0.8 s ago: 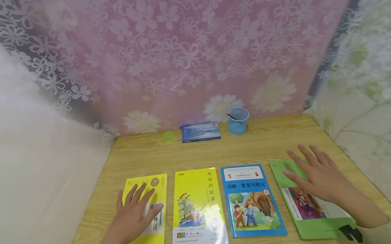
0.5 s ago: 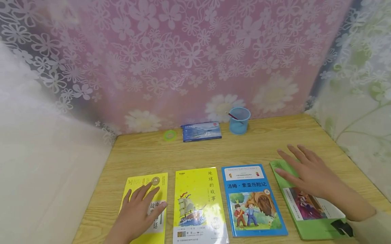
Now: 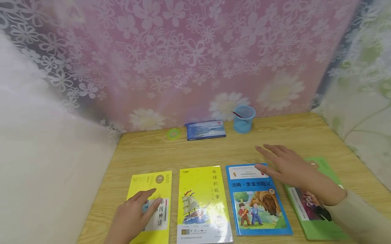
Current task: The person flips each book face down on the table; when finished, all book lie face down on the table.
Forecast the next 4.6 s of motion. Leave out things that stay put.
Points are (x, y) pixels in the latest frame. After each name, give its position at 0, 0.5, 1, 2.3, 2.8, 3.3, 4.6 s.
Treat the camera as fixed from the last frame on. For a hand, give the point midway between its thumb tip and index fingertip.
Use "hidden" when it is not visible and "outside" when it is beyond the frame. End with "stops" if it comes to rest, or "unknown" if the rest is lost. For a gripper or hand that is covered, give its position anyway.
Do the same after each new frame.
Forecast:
yellow Chinese myths book: (148, 205) (148, 205) (148, 205) (148, 205) (148, 205) (147, 207) (141, 199)
left hand: (164, 195) (148, 206) (133, 213) (132, 227) (132, 236) (131, 241) (119, 232)
right hand: (260, 157) (238, 161) (216, 164) (176, 167) (169, 174) (172, 176) (172, 168)

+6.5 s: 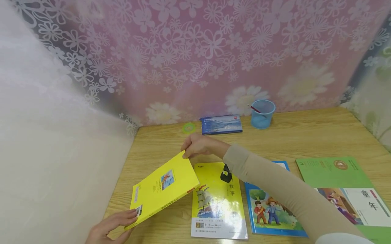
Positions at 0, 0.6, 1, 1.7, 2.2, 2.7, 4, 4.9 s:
yellow Chinese myths book: (161, 190) (170, 194) (171, 195) (171, 199) (172, 200) (174, 198) (169, 199) (163, 198)
left hand: (140, 223) (153, 228) (159, 231) (174, 231) (171, 223) (159, 200) (154, 205) (159, 213)
right hand: (186, 154) (189, 162) (190, 162) (189, 167) (188, 171) (196, 187) (199, 184) (186, 180)

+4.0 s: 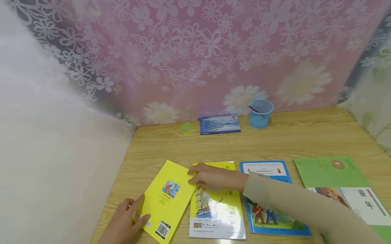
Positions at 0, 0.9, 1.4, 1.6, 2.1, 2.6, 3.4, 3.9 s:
yellow Chinese myths book: (167, 199) (161, 198) stops
left hand: (152, 205) (157, 213) (157, 216) (158, 217) (158, 217) (158, 213) (175, 207) (192, 215)
right hand: (197, 184) (184, 180) (179, 181) (178, 181) (179, 180) (185, 178) (215, 166) (231, 161)

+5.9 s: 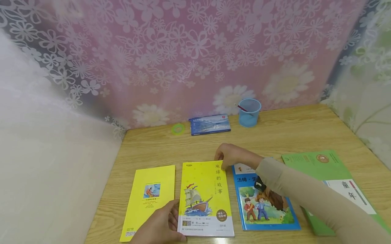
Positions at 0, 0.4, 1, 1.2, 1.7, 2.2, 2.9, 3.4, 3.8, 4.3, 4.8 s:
yellow and white book with sailing ship cover: (205, 197) (201, 195) (195, 184) (192, 176) (186, 170) (198, 171) (202, 180) (203, 186) (203, 189) (203, 191) (203, 192)
left hand: (189, 220) (183, 218) (172, 204) (167, 200) (164, 195) (170, 201) (184, 216) (191, 226) (194, 230) (195, 234) (195, 231)
right hand: (223, 167) (223, 166) (225, 155) (224, 150) (224, 143) (219, 140) (217, 144) (217, 152) (218, 155) (217, 157) (218, 160)

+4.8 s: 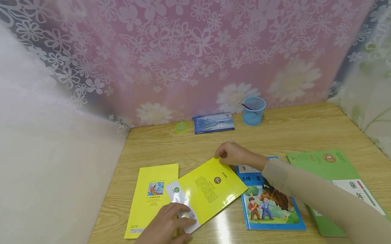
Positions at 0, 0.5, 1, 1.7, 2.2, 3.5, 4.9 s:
left hand: (199, 230) (187, 206) (181, 194) (183, 200) (184, 203) (199, 219) (203, 217)
right hand: (221, 159) (226, 172) (238, 187) (236, 180) (233, 173) (221, 175) (224, 171)

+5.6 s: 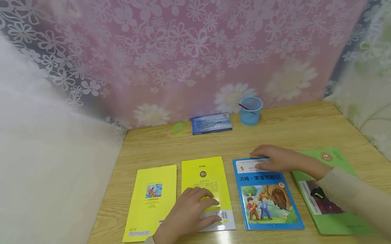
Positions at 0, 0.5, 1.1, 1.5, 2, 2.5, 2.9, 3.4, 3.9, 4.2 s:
blue Tom Sawyer book: (266, 192) (266, 192) (266, 192) (267, 190) (267, 189) (260, 187) (258, 186) (256, 179) (253, 165) (251, 159)
left hand: (223, 211) (252, 222) (258, 220) (260, 217) (256, 213) (241, 195) (237, 195) (232, 187) (230, 178) (229, 175)
right hand: (256, 161) (273, 157) (272, 160) (273, 162) (274, 161) (276, 161) (278, 163) (281, 155) (284, 147) (284, 142)

